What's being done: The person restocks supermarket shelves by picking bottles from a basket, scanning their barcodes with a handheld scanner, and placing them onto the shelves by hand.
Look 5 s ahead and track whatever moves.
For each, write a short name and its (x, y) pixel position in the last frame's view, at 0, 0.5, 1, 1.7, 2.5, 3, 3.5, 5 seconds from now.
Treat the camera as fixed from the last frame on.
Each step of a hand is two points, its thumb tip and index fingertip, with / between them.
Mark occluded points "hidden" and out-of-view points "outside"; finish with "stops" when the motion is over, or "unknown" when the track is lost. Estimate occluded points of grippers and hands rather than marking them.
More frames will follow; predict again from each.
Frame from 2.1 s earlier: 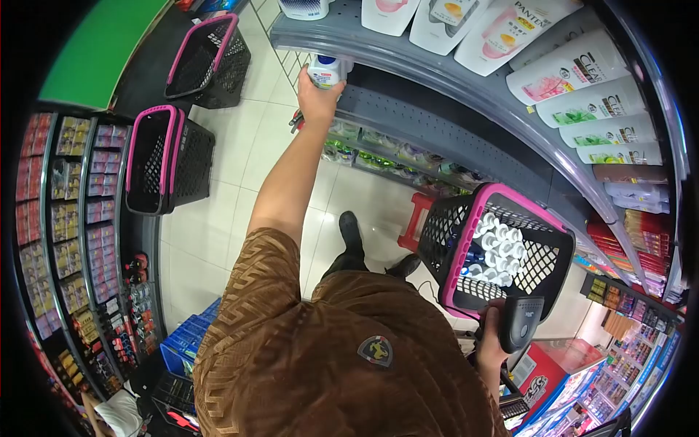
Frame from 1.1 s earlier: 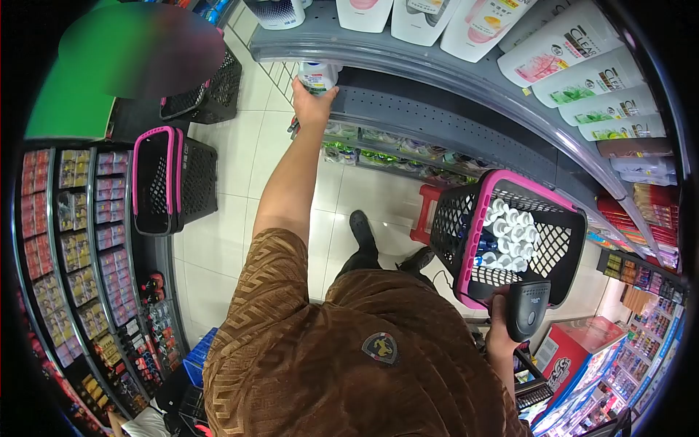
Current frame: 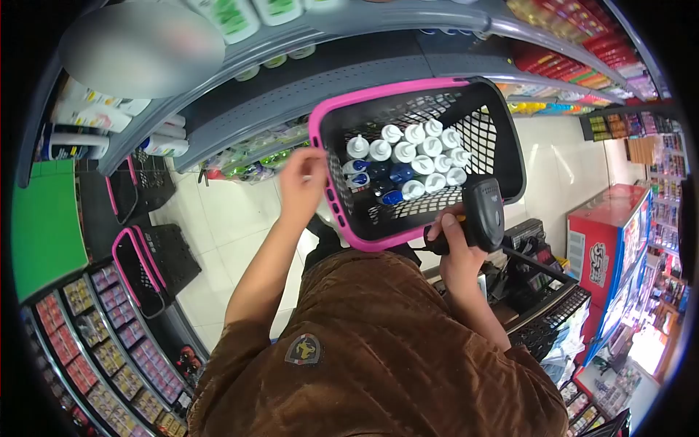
black handheld barcode scanner: (483, 214) (530, 216) (475, 184) (478, 233) (458, 254) (472, 262) (471, 276) (518, 235)
white pump shampoo bottle with blue label: (357, 181) (362, 185) (455, 215) (397, 177) (410, 190) (432, 213) (428, 235) (482, 235)
left hand: (321, 165)/(323, 157) (369, 195)/(359, 180) (452, 183)/(425, 184) (369, 163)/(409, 155) (381, 177)/(424, 162) (412, 220)/(443, 178) (402, 245)/(445, 189) (417, 108)/(441, 101)
right hand: (445, 216)/(449, 210) (509, 222)/(513, 212) (463, 214)/(460, 189) (452, 272)/(451, 228) (440, 287)/(447, 249) (456, 291)/(464, 259) (449, 309)/(458, 270) (486, 272)/(496, 219)

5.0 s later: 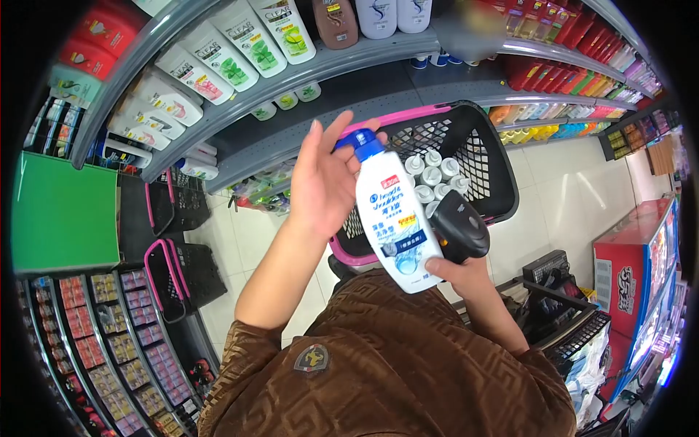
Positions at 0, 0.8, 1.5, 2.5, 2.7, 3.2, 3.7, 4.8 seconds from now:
black handheld barcode scanner: (460, 227) (454, 237) (342, 231) (264, 229) (265, 228) (274, 226) (278, 224) (293, 231)
white pump shampoo bottle with blue label: (393, 216) (381, 225) (272, 206) (209, 155) (210, 155) (213, 155) (211, 159) (213, 152)
left hand: (315, 121)/(358, 116) (323, 143)/(360, 131) (302, 221)/(289, 195) (224, 146)/(204, 149) (224, 145)/(203, 148) (227, 146)/(231, 139) (217, 153)/(224, 148) unknown
right hand: (425, 264)/(435, 213) (417, 275)/(424, 227) (328, 241)/(326, 208) (256, 245)/(262, 233) (256, 246)/(263, 235) (265, 239)/(271, 232) (268, 240)/(276, 231) (281, 244)/(288, 234)

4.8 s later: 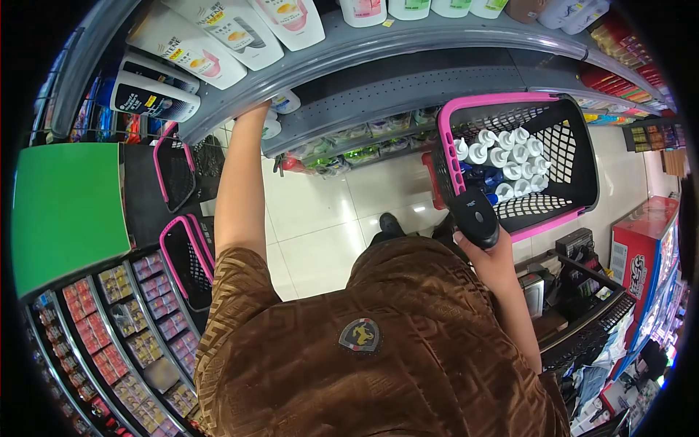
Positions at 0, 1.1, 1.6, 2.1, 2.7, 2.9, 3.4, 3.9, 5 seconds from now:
black handheld barcode scanner: (475, 220) (486, 220) (489, 220) (493, 222) (581, 202) (591, 202) (599, 202) (596, 192) (529, 268)
white pump shampoo bottle with blue label: hidden hidden hidden hidden hidden hidden (464, 171) (577, 192) (475, 189)
right hand: (459, 236)/(464, 223) (471, 240)/(475, 227) (475, 240)/(480, 225) (478, 241)/(482, 229) (568, 211)/(567, 202) (580, 211)/(579, 203) (592, 211)/(590, 209) (589, 225)/(584, 192) (509, 314)/(519, 255)

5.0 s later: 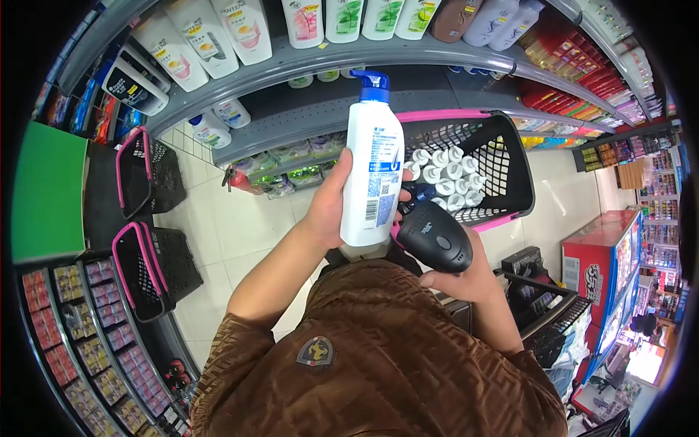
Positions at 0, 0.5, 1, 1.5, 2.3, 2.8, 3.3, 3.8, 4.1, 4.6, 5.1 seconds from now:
black handheld barcode scanner: (435, 237) (436, 261) (481, 265) (488, 260) (512, 235) (502, 222) (493, 226) (489, 227) (440, 225) (401, 218) (391, 218)
white pump shampoo bottle with blue label: (372, 167) (401, 186) (446, 198) (455, 193) (460, 186) (463, 191) (448, 195) (437, 205) (378, 208) (241, 126) (243, 124)
left hand: (337, 146)/(397, 153) (381, 164)/(422, 173) (436, 177)/(464, 187) (450, 175)/(475, 183) (451, 170)/(474, 175) (461, 197)/(455, 175) (446, 211)/(441, 178) (412, 174)/(408, 154) (388, 230)/(378, 194) (248, 135)/(234, 119) (245, 124)/(234, 108)
right hand: (419, 283)/(423, 227) (418, 302)/(431, 256) (468, 302)/(476, 259) (479, 299)/(484, 253) (492, 271)/(503, 222) (474, 245)/(483, 210) (461, 255)/(469, 214) (463, 256)/(467, 217) (421, 251)/(422, 226) (379, 238)/(383, 224) (369, 235)/(373, 217)

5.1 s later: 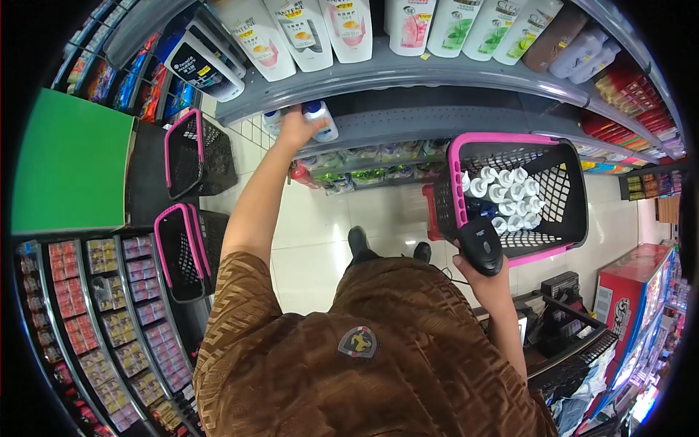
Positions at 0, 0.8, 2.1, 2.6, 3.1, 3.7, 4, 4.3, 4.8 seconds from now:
black handheld barcode scanner: (479, 246) (470, 238) (474, 242) (474, 240) (478, 236) (561, 234) (582, 243) (590, 244) (590, 248)
left hand: (324, 121)/(310, 103) (309, 99)/(299, 85) (279, 107)/(268, 93) (272, 111)/(261, 96) (273, 120)/(264, 108) (389, 175)/(391, 171) (504, 197)/(505, 190) (493, 233)/(489, 226) (497, 240)/(493, 227)
right hand: (457, 260)/(462, 243) (449, 254)/(453, 237) (449, 256)/(456, 244) (451, 256)/(456, 238) (454, 251)/(460, 238) (547, 235)/(545, 228) (573, 246)/(570, 238) (581, 250)/(579, 241) (582, 255)/(579, 245)

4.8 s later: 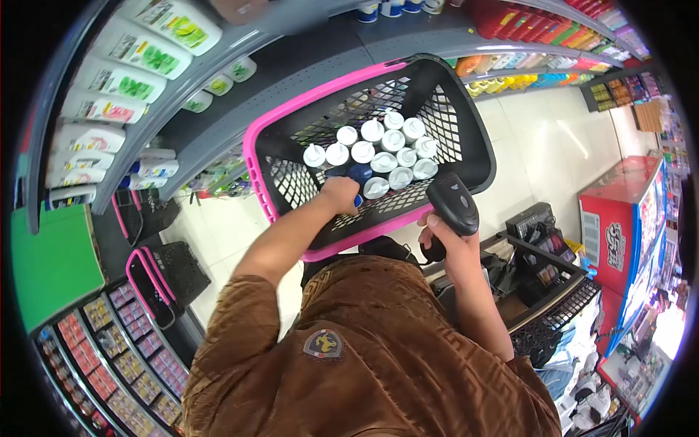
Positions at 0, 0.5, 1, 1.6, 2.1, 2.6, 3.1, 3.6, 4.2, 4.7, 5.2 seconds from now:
black handheld barcode scanner: (452, 204) (380, 209) (351, 236) (195, 322) (169, 316) (170, 316) (181, 318) (193, 324) (205, 333) (193, 338) (187, 336)
blue and white flip-cap men's shampoo bottle: (356, 200) (299, 218) (285, 207) (172, 233) (168, 242) (174, 244) (176, 247) (180, 254) (184, 265) (178, 266) (174, 267)
left hand: (354, 212)/(348, 197) (233, 194)/(224, 199) (251, 217)/(281, 202) (131, 239)/(155, 219) (129, 244)/(154, 233) (135, 246)/(162, 236) (135, 250)/(163, 234) (139, 257)/(168, 241) (143, 270)/(184, 261) (139, 270)/(172, 265) (137, 271)/(167, 263)
right hand: (431, 221)/(430, 203) (366, 251)/(368, 217) (315, 275)/(325, 232) (203, 357)/(195, 315) (175, 347)/(174, 318) (174, 344)/(174, 316) (186, 348)/(184, 318) (196, 354)/(195, 322) (208, 364)/(206, 334) (197, 366)/(193, 338) (193, 364)/(187, 332)

